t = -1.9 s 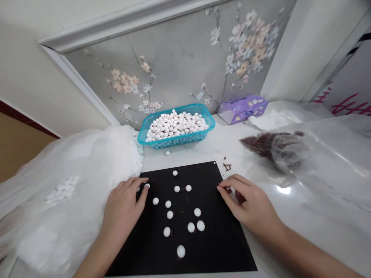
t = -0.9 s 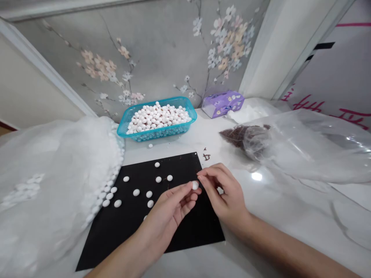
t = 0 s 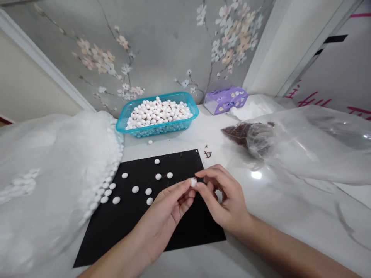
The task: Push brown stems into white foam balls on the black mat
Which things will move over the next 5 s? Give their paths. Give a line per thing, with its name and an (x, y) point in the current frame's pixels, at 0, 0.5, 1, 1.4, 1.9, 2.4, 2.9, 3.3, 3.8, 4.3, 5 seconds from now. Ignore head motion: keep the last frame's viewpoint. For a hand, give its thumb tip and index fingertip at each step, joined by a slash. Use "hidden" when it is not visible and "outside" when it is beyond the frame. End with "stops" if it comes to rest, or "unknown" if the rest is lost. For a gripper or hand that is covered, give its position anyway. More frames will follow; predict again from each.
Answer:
white foam ball: (193, 182) (192, 181) (191, 180) (190, 180) (180, 175) (189, 183) (189, 185) (138, 173) (142, 185) stops
white foam ball: (157, 161) (157, 161) (157, 161) (157, 161) (157, 161) (157, 161) (157, 161) (157, 161) (157, 161) (157, 165) (186, 177)
white foam ball: (148, 192) (148, 192) (148, 192) (148, 192) (148, 192) (148, 192) (148, 192) (148, 192) (148, 192) (148, 192) (135, 203)
short brown stem: hidden hidden hidden hidden (181, 170) (192, 181) hidden hidden hidden hidden hidden
left hand: (189, 183)/(193, 183) (188, 181)/(193, 181) (188, 181)/(193, 179) (188, 179)/(193, 179) (178, 175)/(183, 174) (186, 183)/(189, 183) (189, 184)/(191, 182) (140, 175)/(139, 174) (141, 188)/(144, 185) (159, 165)/(160, 165) (187, 183)/(188, 177)
right hand: (200, 184)/(197, 178) (197, 186)/(195, 178) (196, 185)/(192, 180) (195, 187)/(193, 175) (201, 178)/(198, 167) (193, 191)/(192, 182) (193, 192)/(191, 185) (207, 169)/(204, 164) (202, 171)/(197, 171) (203, 170)/(203, 173) (195, 173)/(197, 180)

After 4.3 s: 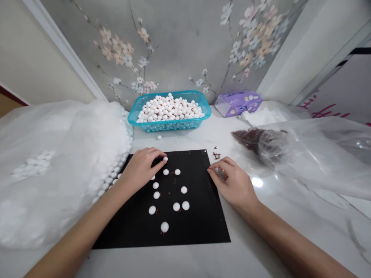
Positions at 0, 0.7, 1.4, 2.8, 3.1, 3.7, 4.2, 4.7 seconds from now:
white foam ball: (165, 159) (195, 174) (197, 177) (186, 161) (106, 171) (126, 246) (148, 184) (153, 184)
white foam ball: (155, 185) (146, 194) (128, 208) hidden (88, 252) hidden hidden (132, 215)
short brown stem: hidden (203, 174) (203, 177) (191, 160) (114, 167) hidden hidden hidden
left hand: (168, 160)/(168, 160) (198, 180)/(198, 174) (197, 183)/(198, 175) (187, 167)/(187, 160) (105, 175)/(109, 171) (121, 256)/(126, 240) (147, 187)/(149, 186) (143, 212)/(141, 202)
right hand: (211, 169)/(211, 172) (207, 171)/(207, 178) (205, 173)/(205, 181) (231, 155)/(230, 164) (216, 177)/(214, 173) (215, 179)/(215, 177) (214, 180)/(214, 178) (213, 178)/(211, 174)

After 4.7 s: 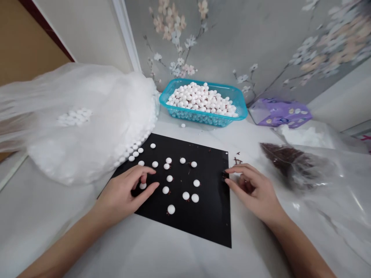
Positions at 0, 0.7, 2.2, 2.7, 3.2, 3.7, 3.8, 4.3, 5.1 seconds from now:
white foam ball: (143, 185) hidden (197, 189) (197, 192) (197, 197) (195, 193) (192, 188) (192, 187) (174, 171)
left hand: (154, 186)/(154, 177) (149, 191)/(158, 182) (196, 195)/(201, 189) (198, 196)/(201, 191) (197, 201)/(201, 194) (195, 195)/(197, 188) (191, 191)/(193, 184) (191, 192)/(191, 186) (175, 174)/(173, 170)
right hand: (228, 179)/(227, 174) (228, 181)/(227, 178) (207, 189)/(208, 198) (207, 190)/(210, 199) (206, 195)/(213, 203) (204, 192)/(208, 195) (209, 188)/(210, 189) (212, 197)/(213, 191) (222, 182)/(223, 181)

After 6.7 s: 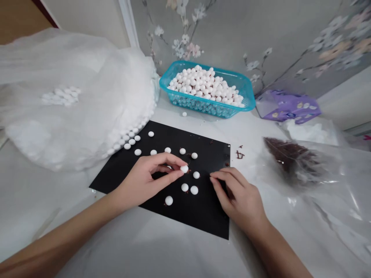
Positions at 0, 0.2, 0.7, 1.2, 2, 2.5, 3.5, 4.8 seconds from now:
white foam ball: (184, 168) (189, 175) (195, 189) (195, 192) (192, 194) (175, 163) (176, 167) (176, 167)
white foam ball: (138, 152) (138, 152) (138, 152) (138, 152) (138, 152) (138, 152) (138, 152) (192, 180)
left hand: (183, 173)/(186, 168) (186, 180)/(192, 174) (192, 193)/(198, 191) (189, 194)/(201, 194) (188, 195)/(200, 195) (175, 167)/(181, 160) (155, 147)/(157, 141) (191, 186)/(197, 176)
right hand: (216, 179)/(212, 177) (210, 186)/(205, 179) (204, 196)/(198, 194) (201, 198)/(196, 187) (199, 199)/(195, 189) (220, 181)/(216, 172) (206, 186)/(202, 184) (206, 185)/(205, 191)

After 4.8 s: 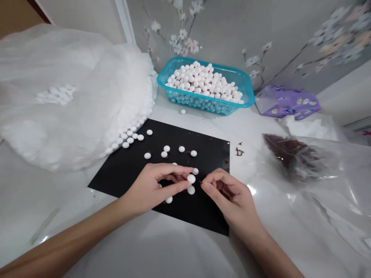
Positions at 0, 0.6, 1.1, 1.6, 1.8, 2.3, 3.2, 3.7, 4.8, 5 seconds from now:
white foam ball: (191, 178) (193, 182) (192, 186) (191, 189) (191, 189) (185, 181) (176, 176) (175, 180) (175, 180) hidden
white foam ball: (141, 137) (141, 137) (141, 137) (141, 137) (141, 137) (141, 137) (141, 137) hidden (172, 156) (184, 171)
short brown stem: (200, 182) (198, 186) (197, 188) (195, 191) (194, 189) (190, 183) hidden hidden hidden hidden
left hand: (190, 184)/(196, 174) (190, 186)/(195, 180) (191, 190)/(196, 184) (188, 195)/(195, 186) (188, 195)/(195, 186) (182, 185)/(189, 179) (170, 176)/(183, 175) (162, 158)/(173, 151) (171, 160)/(173, 155) (185, 177)/(189, 172)
right hand: (205, 183)/(205, 189) (203, 186)/(201, 191) (200, 189)/(200, 191) (197, 190)/(206, 195) (197, 191)/(204, 196) (217, 175)/(221, 181) (236, 162)/(238, 162) (233, 164)/(231, 161) (222, 168)/(219, 162) (221, 169)/(218, 165)

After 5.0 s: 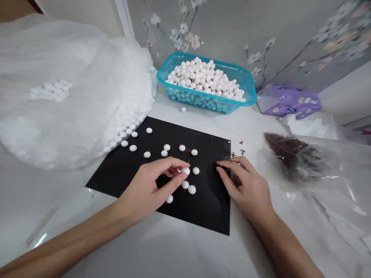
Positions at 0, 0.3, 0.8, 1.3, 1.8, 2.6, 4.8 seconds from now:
white foam ball: (185, 171) (192, 182) (191, 183) (179, 175) (167, 179) (169, 171) hidden
left hand: (186, 177)/(190, 172) (190, 186)/(196, 181) (187, 186)/(190, 180) (181, 177)/(182, 173) (168, 177)/(172, 178) (166, 172)/(171, 167) unknown
right hand: (222, 169)/(219, 164) (217, 168)/(214, 166) (213, 169)/(210, 168) (200, 184)/(195, 180) (203, 170)/(199, 168) (204, 157)/(199, 152) (194, 168)/(188, 163)

